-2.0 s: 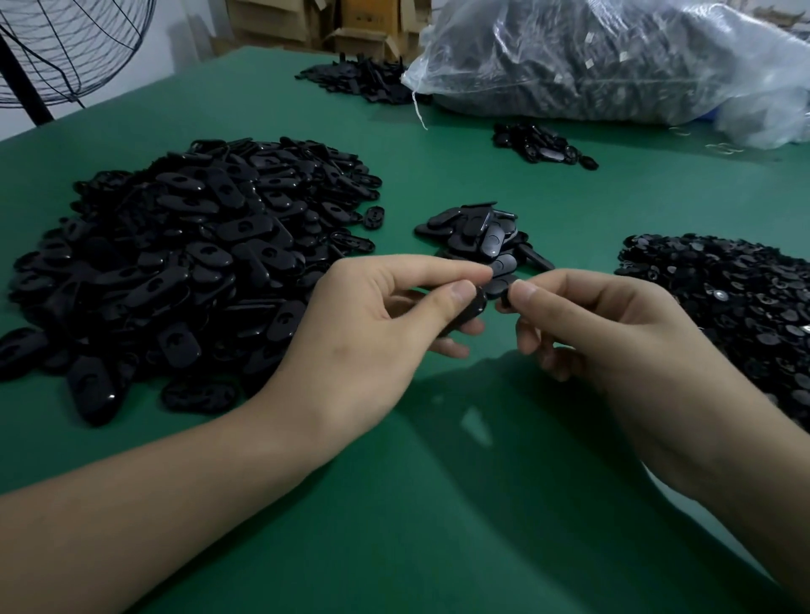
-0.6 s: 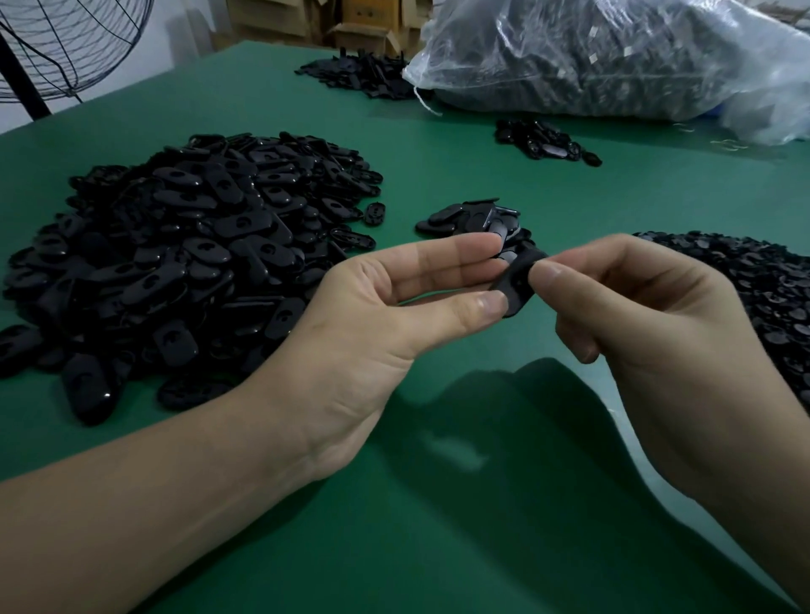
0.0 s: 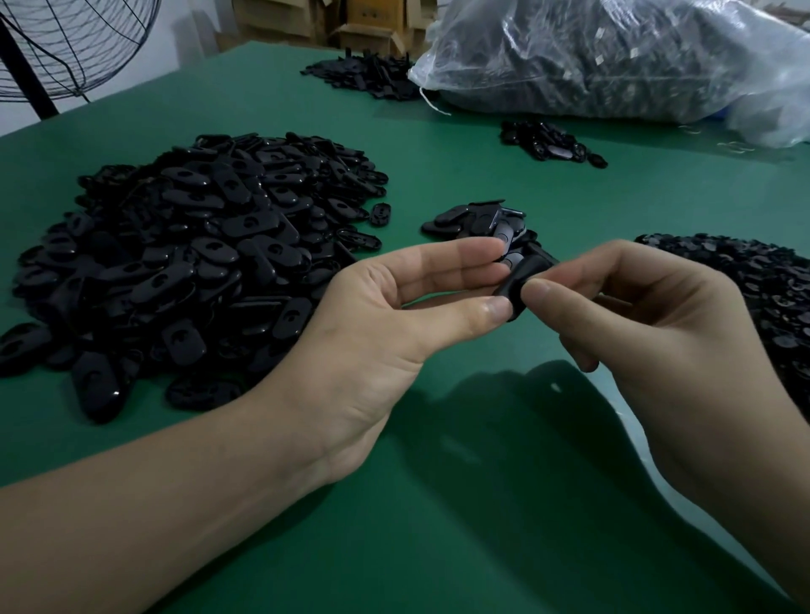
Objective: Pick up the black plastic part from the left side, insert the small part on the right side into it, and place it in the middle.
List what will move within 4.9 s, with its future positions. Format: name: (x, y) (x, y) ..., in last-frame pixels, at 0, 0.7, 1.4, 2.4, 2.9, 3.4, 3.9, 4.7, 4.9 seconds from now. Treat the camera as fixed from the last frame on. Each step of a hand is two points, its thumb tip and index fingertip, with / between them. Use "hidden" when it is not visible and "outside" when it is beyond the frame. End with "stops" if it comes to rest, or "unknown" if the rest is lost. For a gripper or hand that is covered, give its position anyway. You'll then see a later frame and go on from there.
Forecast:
black oval plastic part: (520, 284) (510, 290) (516, 280) (517, 288) (524, 297) (521, 296) (508, 295) (503, 213) (498, 216)
left hand: (503, 314)/(506, 256) (501, 321)/(501, 262) (502, 307)/(498, 255) (499, 299)/(533, 270) unknown
right hand: (543, 296)/(538, 304) (533, 295)/(533, 303) (513, 302)/(537, 286) (523, 327)/(513, 307) (530, 328)/(517, 305) (527, 334)/(536, 313) (523, 286)/(520, 317) (597, 305)/(616, 279) (609, 299)/(618, 276)

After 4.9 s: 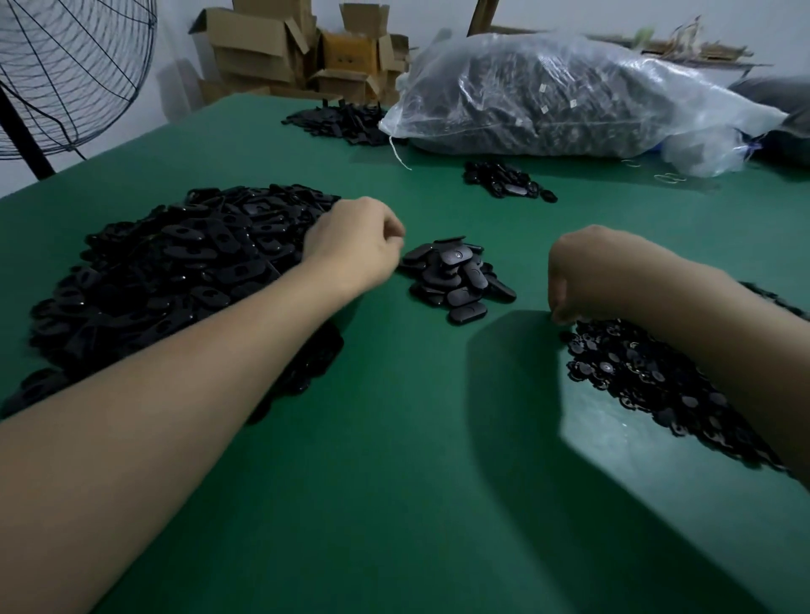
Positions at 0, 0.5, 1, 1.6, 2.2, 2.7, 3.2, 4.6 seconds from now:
black oval plastic part: hidden hidden (366, 252) (385, 266) (426, 314) (437, 319) (435, 312) (438, 323)
small round black insert: hidden hidden hidden (437, 300) (451, 316) (464, 308) (453, 314) hidden
left hand: (398, 234)/(402, 232) (360, 249)/(359, 248) (356, 244)/(370, 237) (380, 266)/(392, 256) (418, 338)/(421, 301) (423, 343)/(435, 305) (428, 340)/(435, 308) (427, 340)/(437, 330)
right hand: (555, 320)/(561, 300) (477, 278)/(482, 275) (444, 293)/(463, 290) (439, 301)/(451, 288) (457, 315)/(468, 311) (472, 312)/(479, 322) (469, 323)/(452, 315) (445, 336)/(452, 334)

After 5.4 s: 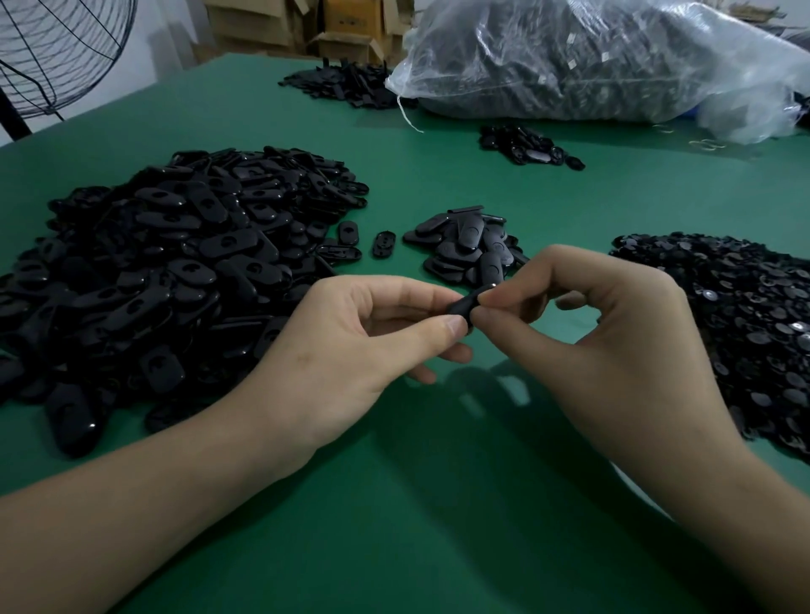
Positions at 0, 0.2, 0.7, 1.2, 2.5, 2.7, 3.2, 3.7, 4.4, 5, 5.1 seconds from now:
black oval plastic part: (470, 305) (480, 299) (471, 321) (464, 292) (461, 304) (462, 298) (465, 298) (488, 218) (494, 232) stops
black oval plastic part: (383, 244) (383, 244) (383, 244) (383, 244) (383, 244) (383, 244) (383, 244) hidden hidden (412, 216) (447, 255)
left hand: (454, 329)/(467, 315) (453, 326)/(471, 310) (457, 326)/(474, 327) (462, 319)/(464, 300) (447, 316)/(446, 303) (448, 305)/(452, 299) (464, 325)/(475, 277) (499, 235)/(497, 200) (411, 232)/(391, 230) (405, 221)/(417, 210) (432, 261)/(452, 245)
right hand: (479, 315)/(496, 318) (467, 319)/(502, 282) (460, 347)/(477, 314) (469, 331)/(468, 309) (470, 334)/(462, 308) (475, 324)/(480, 306) (482, 294)/(490, 320) (527, 261)/(527, 279) (558, 254)/(532, 276) (587, 239)/(562, 248) (568, 247)/(557, 265)

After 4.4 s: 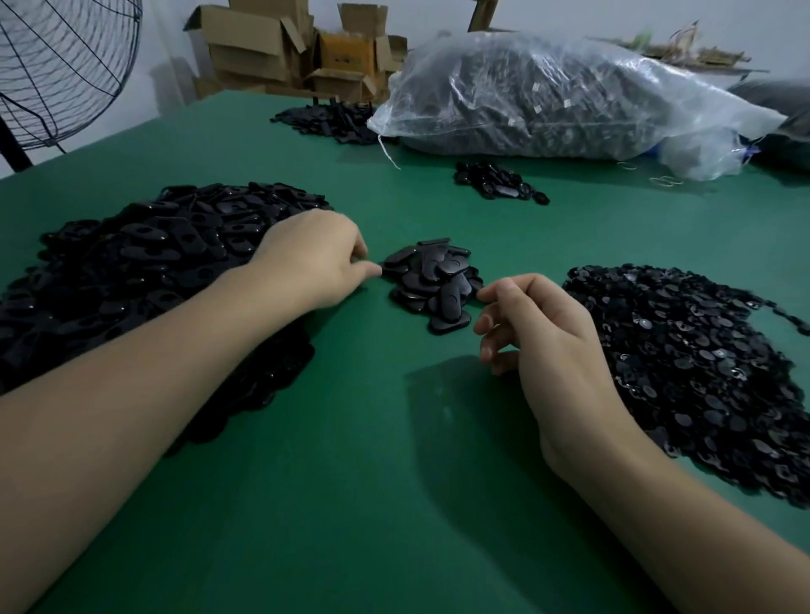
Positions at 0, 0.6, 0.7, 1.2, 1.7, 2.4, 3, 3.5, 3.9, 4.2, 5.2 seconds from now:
black oval plastic part: hidden (370, 253) (398, 289) (420, 327) (420, 334) (423, 340) (424, 340) (424, 340) (425, 338) (427, 338) (434, 316)
left hand: (380, 264)/(363, 261) (369, 256)/(379, 246) (392, 292)/(408, 279) (410, 331)/(421, 305) (407, 351)/(422, 316) (410, 357)/(424, 322) (413, 358)/(428, 323) (412, 357)/(427, 321) (413, 357)/(426, 319) (418, 349)/(427, 314) (429, 342)/(433, 299)
right hand: (501, 288)/(479, 308) (529, 274)/(507, 282) (513, 281)/(504, 297) (556, 301)/(561, 283) (568, 277)/(568, 279) (571, 272)/(564, 269) (563, 280)/(563, 280) (557, 274)/(556, 273) (545, 248)/(550, 254) (457, 291)/(466, 296) (481, 330)/(466, 311)

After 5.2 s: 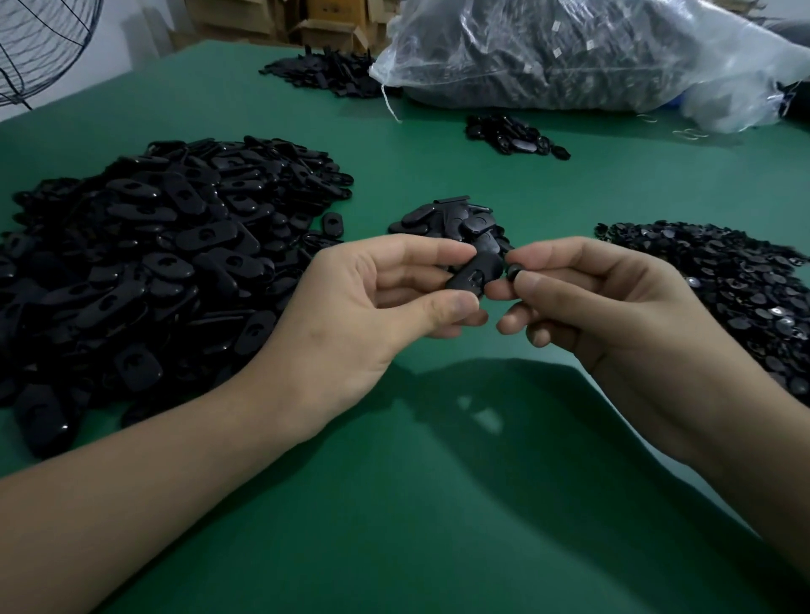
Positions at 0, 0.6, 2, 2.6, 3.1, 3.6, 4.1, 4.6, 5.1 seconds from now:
black oval plastic part: (476, 273) (478, 276) (475, 281) (479, 288) (480, 280) (487, 280) (487, 288) stops
small round black insert: (514, 272) (501, 282) (508, 276) (503, 281) hidden hidden hidden hidden hidden
left hand: (473, 304)/(472, 255) (480, 310)/(488, 254) (477, 307)/(492, 276) (485, 315)/(490, 282) (478, 314)/(475, 265) (488, 315)/(484, 268) (480, 314)/(490, 280) (476, 315)/(487, 292) (480, 309)/(491, 279)
right hand: (538, 287)/(515, 266) (518, 287)/(511, 281) (531, 291)/(508, 268) (514, 291)/(503, 307) (506, 288)/(502, 299) (505, 288)/(502, 296) (498, 300)/(501, 313) (501, 310)/(503, 321) (505, 317)/(498, 299)

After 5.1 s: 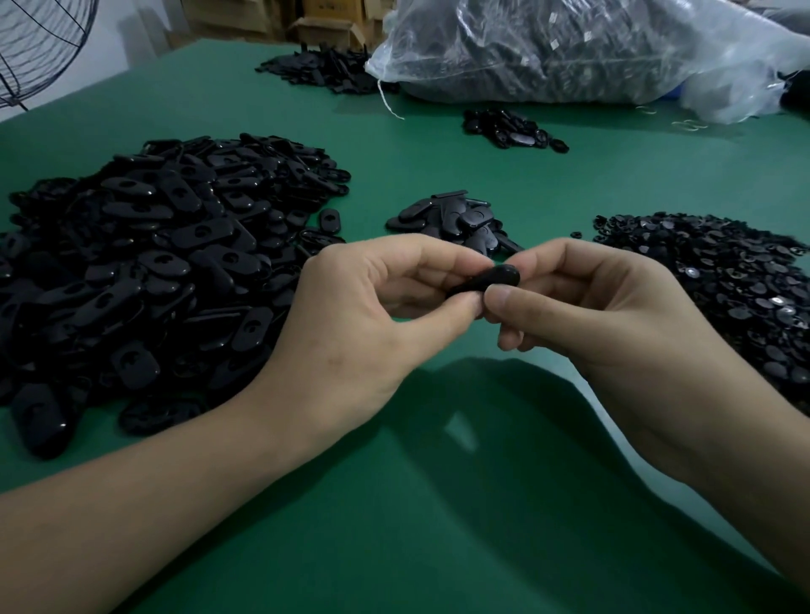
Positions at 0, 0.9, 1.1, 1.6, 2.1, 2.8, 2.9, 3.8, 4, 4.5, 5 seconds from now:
black oval plastic part: (487, 280) (486, 280) (485, 281) (487, 285) (487, 281) (491, 278) (490, 278) (486, 297) (491, 304) (478, 267) (471, 292)
left hand: (477, 301)/(488, 270) (469, 290)/(484, 267) (464, 290)/(479, 264) (464, 272)/(475, 263) (465, 271)/(474, 258) (471, 279)/(477, 263) (470, 282)/(479, 267) (471, 290)/(476, 276) (470, 297)/(473, 280) (465, 283)/(469, 249) (469, 298)/(478, 262)
right hand: (501, 308)/(495, 290) (503, 309)/(488, 279) (498, 315)/(487, 277) (508, 325)/(486, 280) (500, 316)/(522, 293) (504, 310)/(505, 285) (501, 312)/(503, 284) (501, 330)/(508, 300) (496, 336)/(512, 307) (505, 290)/(512, 252) (496, 301)/(494, 294)

